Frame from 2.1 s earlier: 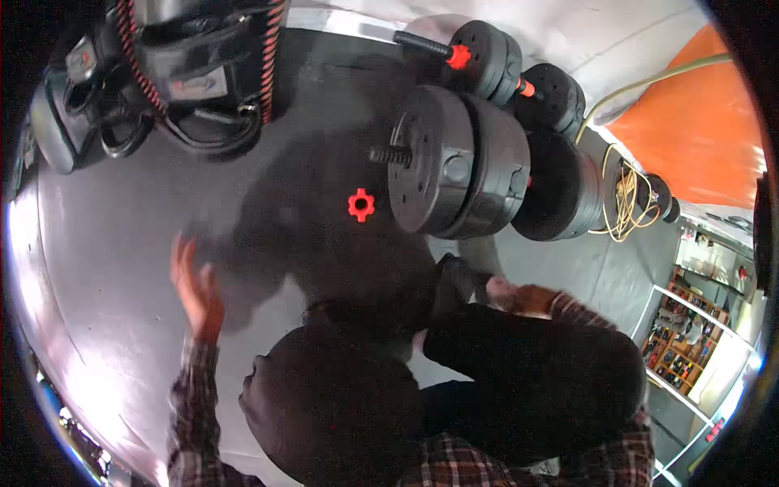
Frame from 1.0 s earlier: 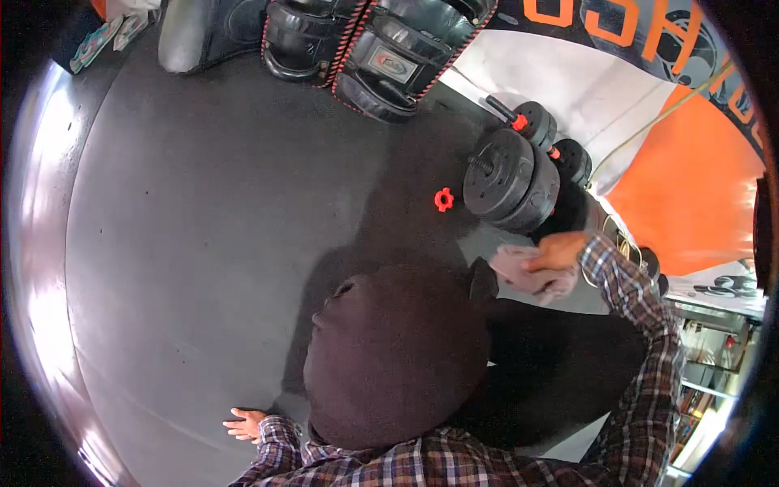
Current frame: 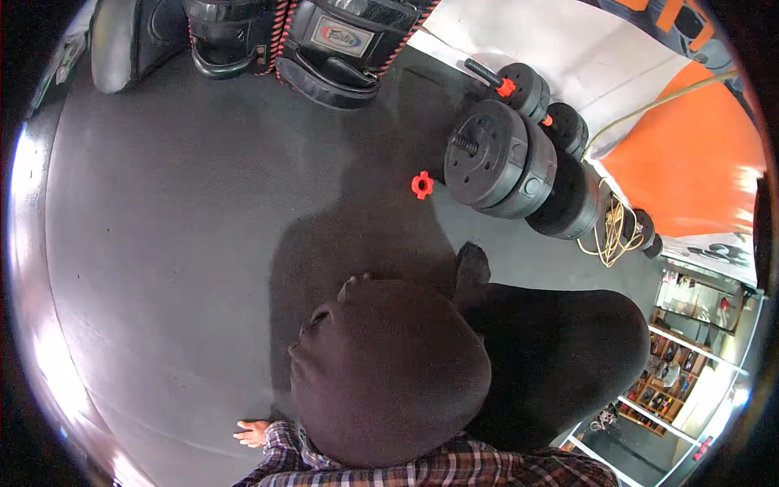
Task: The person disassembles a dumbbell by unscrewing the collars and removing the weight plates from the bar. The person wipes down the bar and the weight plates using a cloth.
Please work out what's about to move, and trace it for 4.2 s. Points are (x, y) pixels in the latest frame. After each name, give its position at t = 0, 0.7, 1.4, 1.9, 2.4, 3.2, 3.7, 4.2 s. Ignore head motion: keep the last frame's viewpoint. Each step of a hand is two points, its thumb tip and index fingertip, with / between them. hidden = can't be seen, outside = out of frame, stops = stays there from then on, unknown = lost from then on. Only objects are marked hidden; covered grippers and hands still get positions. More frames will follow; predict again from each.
left hand: (242, 424)/(232, 423) (244, 422)/(236, 422) (245, 413)/(235, 415) (346, 303)/(358, 280) (254, 366)/(241, 371) unknown
right hand: (464, 328)/(473, 320) (447, 331)/(456, 323) (432, 329)/(440, 321) (411, 310)/(417, 302) (459, 284)/(463, 277) (524, 368)/(523, 363) (529, 354)/(526, 347) (530, 338)/(526, 331)

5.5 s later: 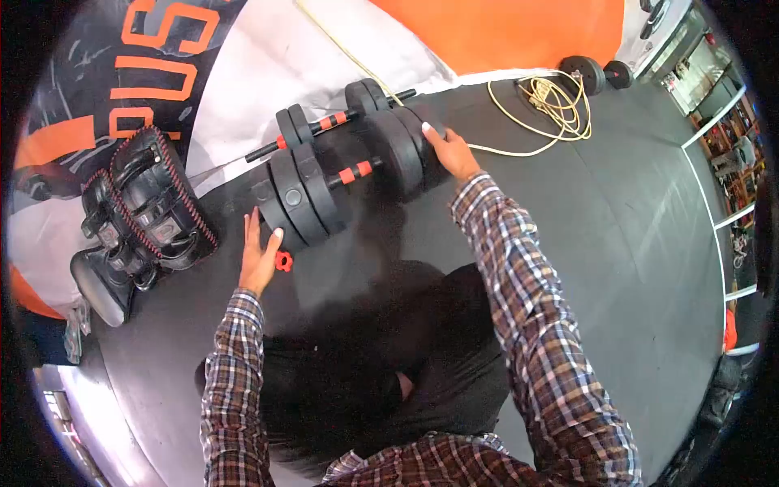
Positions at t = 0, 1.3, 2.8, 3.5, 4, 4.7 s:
large black dumbbell with red-banded bar: (354, 173) (362, 192) (362, 191) (365, 188) stops
red star-shaped collar: hidden (468, 201) (468, 193) (480, 192) (484, 191) (486, 189)
black weight plate: (426, 144) (465, 192) stops
black weight plate: (270, 209) (273, 188) stops
left hand: (279, 231)/(254, 209) (288, 217)/(265, 203) stops
right hand: (425, 128)/(438, 127) (477, 219)/(469, 189) (489, 226)/(481, 208) (495, 205)/(491, 184) (501, 195)/(492, 187) (502, 197)/(493, 173)

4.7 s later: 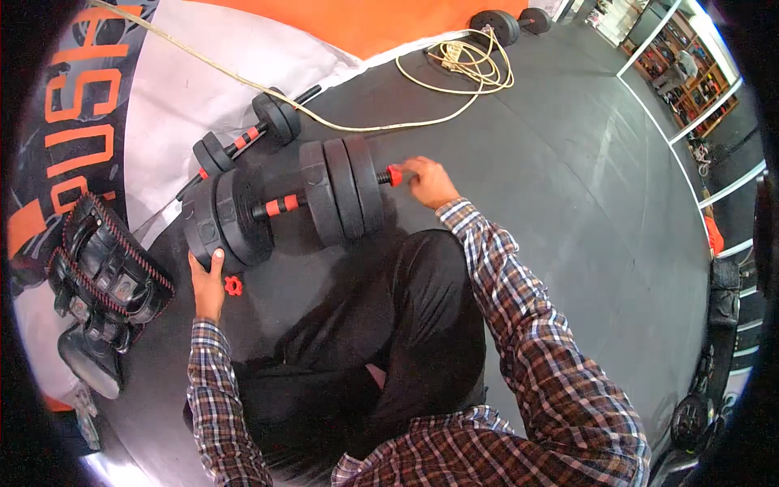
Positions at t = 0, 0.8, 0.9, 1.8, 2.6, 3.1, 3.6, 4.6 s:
red star-shaped collar: (394, 175) (393, 173) (395, 176) (399, 174) (401, 174) (420, 173) (417, 137) (441, 199)
right hand: (412, 178)/(397, 158) (391, 177)/(387, 164) (391, 177)/(387, 166) (398, 166)/(394, 159) (400, 171)/(394, 162) (418, 169)/(419, 158) (404, 140)/(409, 128) (440, 171)/(453, 166)

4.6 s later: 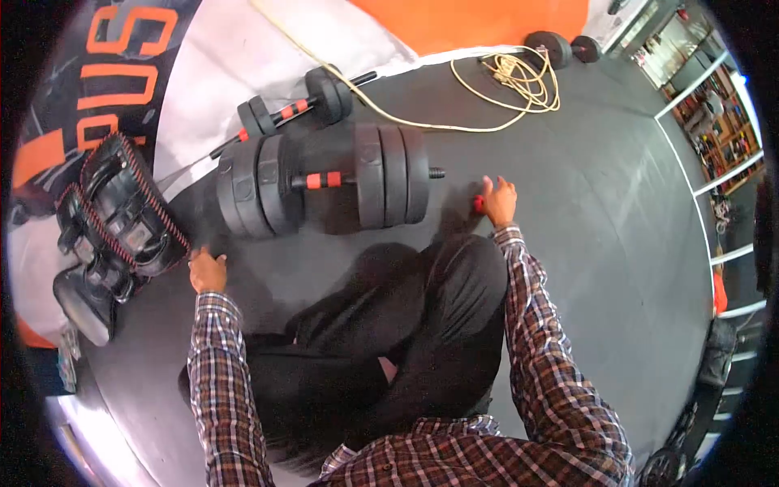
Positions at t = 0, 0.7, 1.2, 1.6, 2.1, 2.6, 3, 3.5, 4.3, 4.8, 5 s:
black weight plate: (416, 174) (421, 183) (424, 186) (425, 184) (421, 189) (423, 181) (423, 182) (464, 187) (485, 188) (453, 128) (300, 229)
left hand: (222, 258)/(207, 247) (280, 230)/(258, 197) (246, 225)/(224, 206) (250, 225)/(227, 212) (248, 225)/(218, 215) (427, 249)/(405, 223) (431, 234)/(412, 215) (454, 231)/(450, 209) (225, 254)/(222, 245) (248, 236)/(270, 215) (220, 264)/(272, 228)
right hand: (484, 177)/(496, 175) (409, 131)/(407, 129) (410, 157)/(429, 131) (419, 160)/(442, 131) (419, 149)/(437, 140) (427, 125)/(414, 137) (423, 122)/(407, 136) (485, 131)/(458, 144) (501, 191)/(512, 182) (512, 136)/(506, 124) (348, 210)/(351, 191)

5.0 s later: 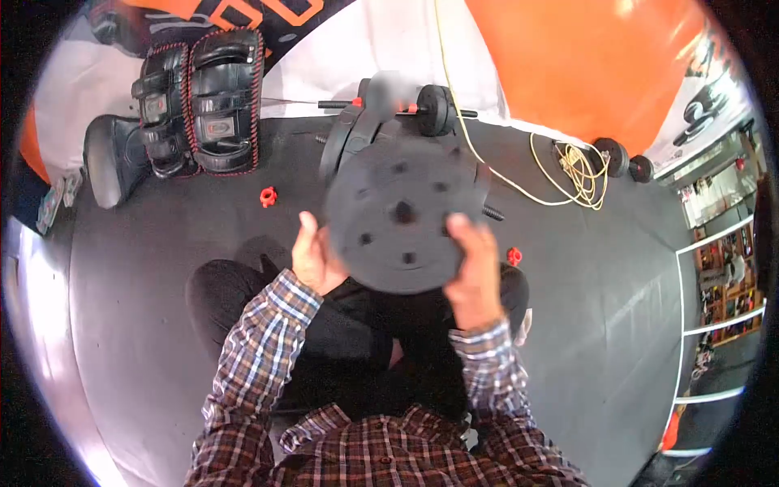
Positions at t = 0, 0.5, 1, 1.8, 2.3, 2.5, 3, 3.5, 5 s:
large black dumbbell with red-banded bar: (469, 183) (469, 183) (469, 183) (469, 183) (469, 183) (469, 183) (469, 183) (469, 183) (408, 179)
black weight plate: (402, 215) (341, 250) (338, 251) (320, 240) (330, 245) (331, 246) (323, 243) (437, 300) hidden
left hand: (300, 209)/(361, 202) (303, 240)/(317, 235) (306, 241)/(315, 242) (290, 207)/(281, 223) (307, 213)/(295, 226) (303, 211)/(291, 229) (297, 195)/(305, 200) (421, 219)/(422, 204) (336, 158)/(324, 146)
right hand: (456, 219)/(454, 205) (367, 236)/(355, 241) (530, 224)/(529, 218) (523, 254)/(521, 250) (379, 240)/(392, 240) (351, 237)/(372, 234) (371, 257)/(390, 227) (512, 318)/(501, 292) (456, 165)/(459, 152)

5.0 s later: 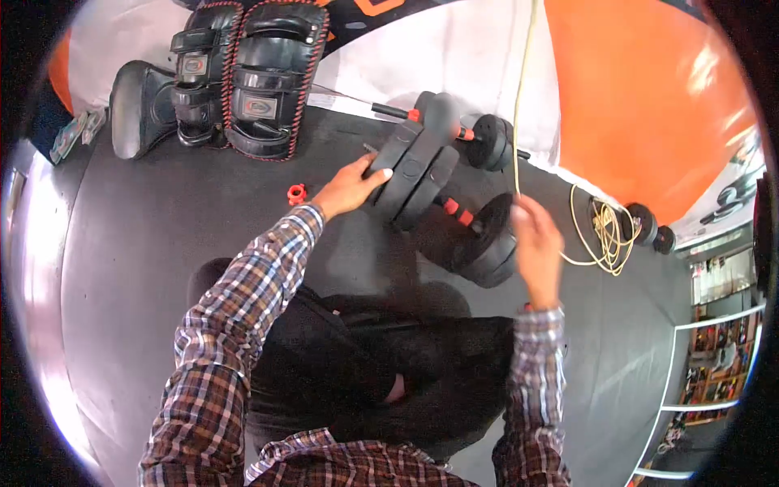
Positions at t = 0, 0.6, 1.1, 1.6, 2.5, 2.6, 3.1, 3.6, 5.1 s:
large black dumbbell with red-banded bar: (458, 212) (444, 213) (438, 210) (436, 217) (439, 227) (441, 224) (435, 213) (463, 214) (443, 233)
black weight plate: (391, 156) (390, 157) (381, 167) (283, 160) (201, 242) (204, 243) (198, 239) stops
black weight plate: (411, 174) (404, 188) (405, 191) (402, 195) (392, 196) (394, 194) (402, 184) (407, 162) (324, 169)
left hand: (389, 172)/(376, 155) (383, 183)/(373, 142) (377, 166)/(360, 143) (275, 142)/(255, 128) (172, 264)/(175, 262) (175, 268)/(174, 268) (383, 173)/(365, 130) (413, 182)/(400, 135) (324, 154)/(301, 127)
right hand: (519, 213)/(523, 200) (414, 140)/(428, 129) (410, 144)/(430, 129) (412, 148)/(432, 131) (408, 146)/(424, 128) (409, 145)/(425, 127) (446, 132)/(457, 120) (436, 144)/(451, 130) (432, 225)/(438, 222)

